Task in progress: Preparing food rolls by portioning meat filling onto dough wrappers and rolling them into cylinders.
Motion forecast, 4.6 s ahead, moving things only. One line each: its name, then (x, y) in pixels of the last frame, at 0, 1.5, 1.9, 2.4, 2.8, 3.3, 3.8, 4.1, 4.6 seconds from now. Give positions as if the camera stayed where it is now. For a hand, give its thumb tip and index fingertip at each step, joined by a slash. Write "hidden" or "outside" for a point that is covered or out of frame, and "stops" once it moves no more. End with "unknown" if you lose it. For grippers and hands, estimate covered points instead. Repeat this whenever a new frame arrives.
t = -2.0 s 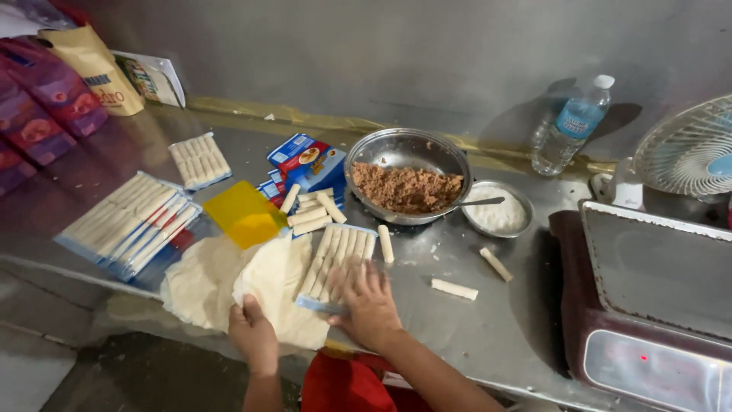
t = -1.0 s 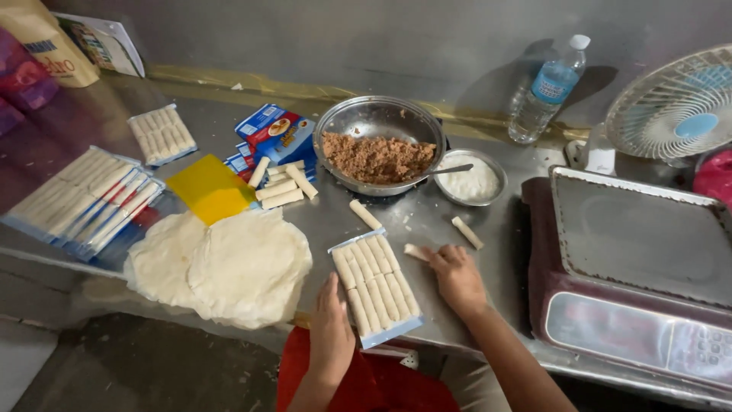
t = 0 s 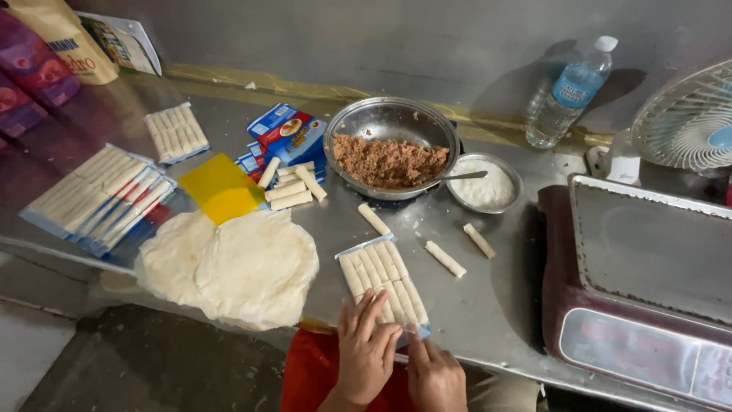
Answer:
wrapped meat roll: (445, 259) (445, 259) (445, 259) (445, 259) (439, 253) (419, 291) (412, 321) (409, 317) (413, 323)
wrapped meat roll: (478, 240) (478, 240) (478, 240) (478, 240) (478, 241) (431, 281) (438, 307) (423, 312) (426, 316)
pair of wrapped meat rolls: hidden hidden hidden (436, 375) (306, 205) (317, 221) stops
left hand: (398, 329)/(396, 336) (397, 322)/(380, 285) (396, 329)/(384, 287) (424, 371)/(436, 341) (360, 262)/(319, 208) (402, 308)/(403, 289) (416, 320)/(414, 315) (412, 314)/(402, 310) (418, 320)/(405, 312)
right hand: (416, 346)/(411, 327) (405, 315)/(421, 306) (417, 326)/(428, 326) (440, 364)/(431, 361) (445, 263)/(451, 257) (433, 296)/(426, 284) (437, 327)/(440, 315) (435, 334)/(425, 318) (435, 334)/(426, 322)

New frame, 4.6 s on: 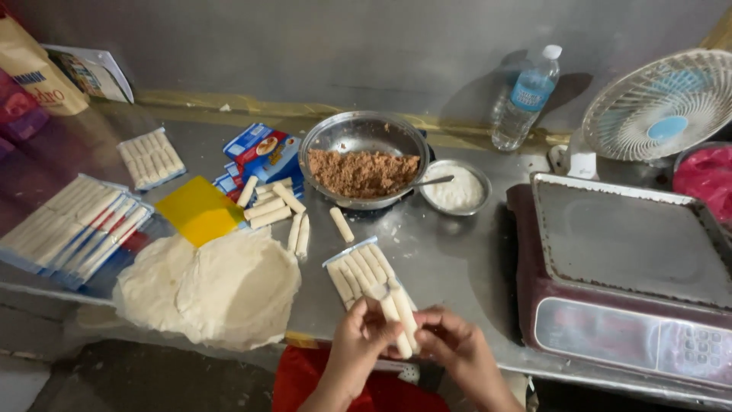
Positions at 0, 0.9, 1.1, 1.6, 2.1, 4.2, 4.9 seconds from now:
clear plastic pack of rolls: (364, 280) (368, 282) (371, 284) (369, 285) (438, 299) (370, 310) (205, 206)
wrapped meat roll: (396, 325) (414, 342) (397, 323) hidden hidden hidden hidden
wrapped meat roll: (406, 316) (422, 334) (407, 318) hidden hidden hidden hidden
left hand: (401, 322)/(389, 316) (394, 327)/(388, 336) (389, 330)/(385, 327) (392, 328)/(387, 336) (430, 372)/(422, 349) (372, 328)/(374, 313) (211, 198)/(199, 197)
right hand: (418, 334)/(409, 324) (431, 354)/(424, 333) (408, 346)/(421, 336) (423, 333)/(419, 308) (461, 295)/(472, 283) (394, 316)/(394, 296) (413, 314)/(420, 299)

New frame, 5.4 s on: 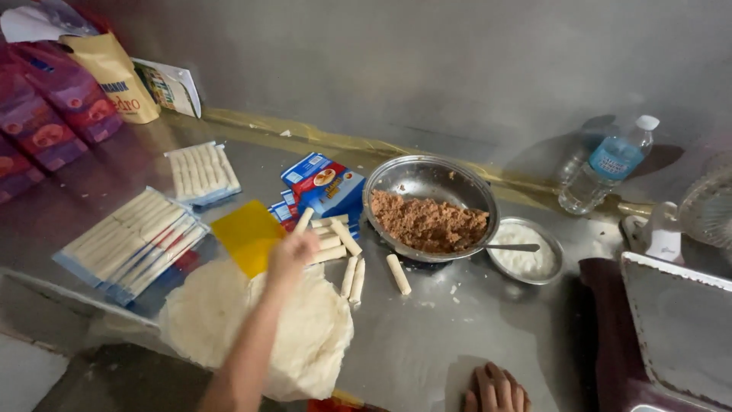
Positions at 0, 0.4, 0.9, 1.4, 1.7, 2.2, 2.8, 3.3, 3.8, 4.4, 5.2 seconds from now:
yellow plastic board: (248, 236) (243, 234) (216, 216) (446, 372) (457, 369) (461, 380) stops
wrapped meat roll: (398, 274) (398, 274) (398, 274) (398, 274) (398, 274) (398, 274) (398, 274) (395, 302) (427, 377) (434, 377) (425, 376)
pair of wrapped meat rolls: (353, 279) (353, 279) (353, 279) (353, 279) (356, 269) (440, 378) (431, 396) (428, 403) (423, 397) (433, 395) (426, 397)
left hand: (314, 240)/(316, 240) (281, 229)/(276, 221) (229, 247)/(224, 247) (389, 372)/(382, 400) (364, 287)/(344, 275) (430, 390)/(436, 329) (427, 410)/(427, 381) (426, 411)/(418, 384) (387, 383)/(376, 332) outside/(432, 369) (357, 236)/(349, 220)
right hand: (471, 387)/(478, 369) (463, 384)/(469, 365) (464, 381)/(468, 366) (489, 370)/(505, 336) (503, 378)/(523, 344) (454, 388)/(450, 361) (435, 343)/(440, 350) (410, 306)/(411, 311) (456, 369)/(440, 344) (463, 373)/(463, 354) (482, 389)/(485, 368)

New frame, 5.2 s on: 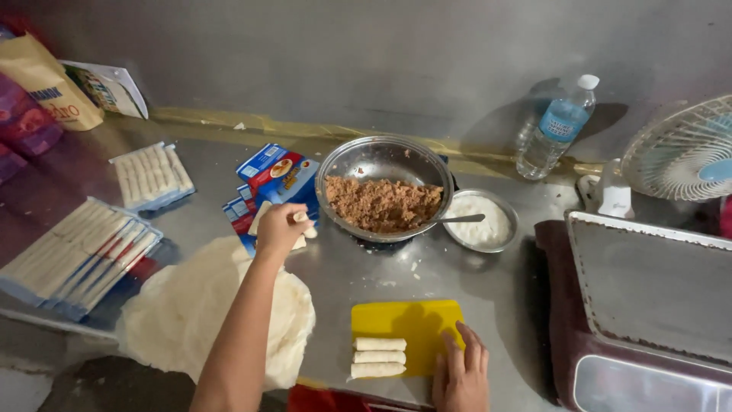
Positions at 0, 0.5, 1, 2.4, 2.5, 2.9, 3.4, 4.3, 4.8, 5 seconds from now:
wrapped meat roll: (304, 223) (370, 330) (387, 336) (376, 351) stops
wrapped meat roll: (260, 217) (260, 217) (260, 217) (369, 313) (377, 295) (369, 340) stops
wrapped meat roll: hidden (286, 216) (286, 216) (286, 216) (286, 216) (286, 216) (286, 216) (322, 233) (389, 306) (397, 291)
left hand: (312, 223)/(304, 208) (370, 333)/(362, 314) (400, 377)/(377, 325) (376, 326)/(364, 306) (381, 329)/(353, 293) (406, 384)/(373, 333) (308, 256)/(306, 238) (314, 249)/(312, 228) (391, 341)/(369, 275) (424, 381)/(377, 305)
right hand: (441, 356)/(443, 335) (395, 330)/(386, 313) (390, 328)/(388, 324) (378, 320)/(375, 306) (382, 300)/(380, 287) (383, 320)/(378, 317) (483, 358)/(485, 341) (482, 360)/(478, 344) (411, 315)/(407, 302) (411, 297)/(410, 289)

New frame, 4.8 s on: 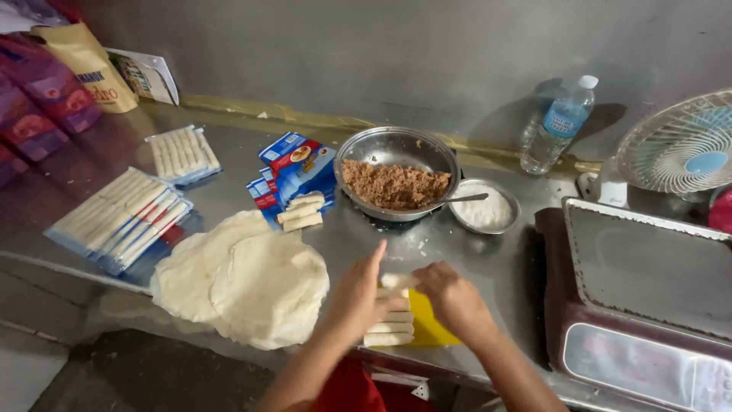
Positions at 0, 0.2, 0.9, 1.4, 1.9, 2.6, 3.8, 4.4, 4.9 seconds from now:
yellow plastic board: (417, 315) (417, 315) (417, 315) (416, 296) (398, 252) stops
wrapped meat roll: (398, 280) (405, 272) (368, 229) stops
thin round dough wrapper: hidden hidden hidden hidden (271, 283) (374, 338) (452, 328) (454, 330) (451, 337)
left hand: (401, 305)/(383, 245) (428, 347)/(387, 277) (364, 312)/(347, 267) (350, 287)/(338, 256) (304, 289)/(305, 285) (388, 321)/(387, 334) (386, 310)/(399, 309) (407, 324)/(405, 315) (421, 328)/(422, 319)
right hand: (419, 285)/(415, 274) (419, 274)/(417, 266) (427, 291)/(412, 270) (381, 302)/(388, 269) (369, 257)/(372, 232) (418, 329)/(407, 329) (462, 306)/(448, 301) (431, 351)/(430, 350) (446, 330)/(439, 333)

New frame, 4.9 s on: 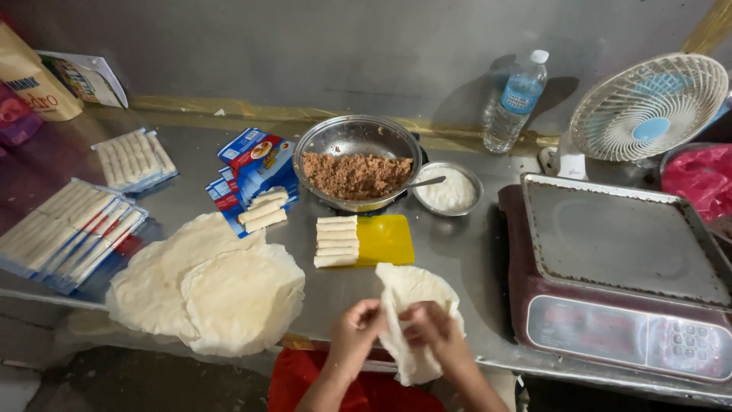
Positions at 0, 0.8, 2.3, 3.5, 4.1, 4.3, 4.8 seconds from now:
thin round dough wrapper: (419, 320) (393, 344) (393, 326) (417, 316) stops
metal spoon: (424, 183) (424, 183) (424, 183) (424, 183) (424, 183) (424, 183) (380, 191)
left hand: (389, 314)/(390, 305) (341, 302)/(333, 298) (374, 301)/(371, 308) (400, 348)/(396, 350) (394, 350)/(399, 343) (392, 355)/(398, 345) (397, 360)/(401, 342)
right hand: (413, 314)/(408, 317) (442, 300)/(444, 299) (427, 281)/(408, 289) (452, 218)/(445, 207) (394, 308)/(393, 275) (415, 234)/(403, 216) (409, 180)/(393, 184)

